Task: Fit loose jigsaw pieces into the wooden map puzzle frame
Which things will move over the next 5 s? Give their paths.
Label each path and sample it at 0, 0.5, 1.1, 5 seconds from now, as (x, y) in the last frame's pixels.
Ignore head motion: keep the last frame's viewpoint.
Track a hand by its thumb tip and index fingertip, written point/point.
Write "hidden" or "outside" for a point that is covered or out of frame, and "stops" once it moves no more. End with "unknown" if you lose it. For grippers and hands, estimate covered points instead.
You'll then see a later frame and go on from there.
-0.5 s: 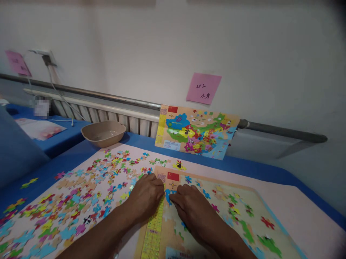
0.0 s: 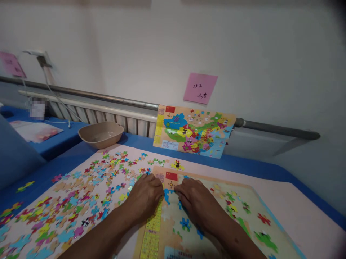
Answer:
left hand: (162, 192)/(160, 199) (156, 182)/(159, 185) (137, 150)/(139, 156) (145, 226)/(147, 232)
right hand: (179, 193)/(179, 199) (190, 179)/(189, 184) (206, 185)/(202, 189) (194, 228)/(192, 225)

